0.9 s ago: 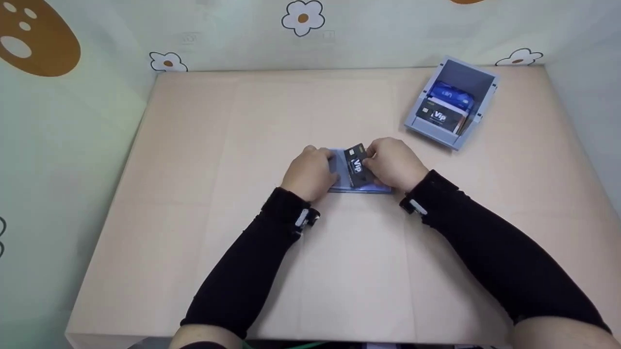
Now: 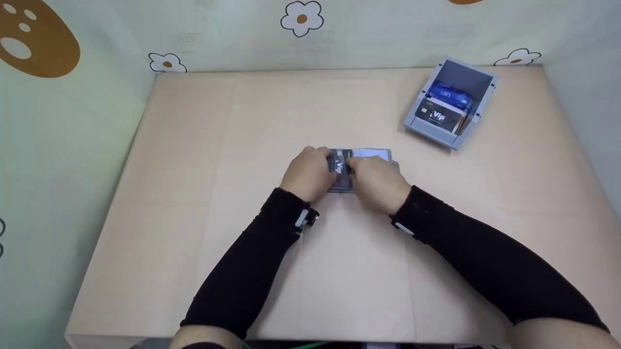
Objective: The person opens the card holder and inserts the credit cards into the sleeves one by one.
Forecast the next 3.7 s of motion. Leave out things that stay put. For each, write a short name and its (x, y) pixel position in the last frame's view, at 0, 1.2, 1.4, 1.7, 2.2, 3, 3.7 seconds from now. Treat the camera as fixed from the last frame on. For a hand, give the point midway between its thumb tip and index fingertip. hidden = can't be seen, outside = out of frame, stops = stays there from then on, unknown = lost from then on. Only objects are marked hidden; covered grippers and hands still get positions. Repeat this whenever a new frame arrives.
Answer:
left hand: (330, 168) (335, 149) (347, 151) (361, 161) (363, 180) stops
right hand: (347, 178) (381, 169) (381, 166) (379, 160) (382, 159) (368, 170) (368, 171)

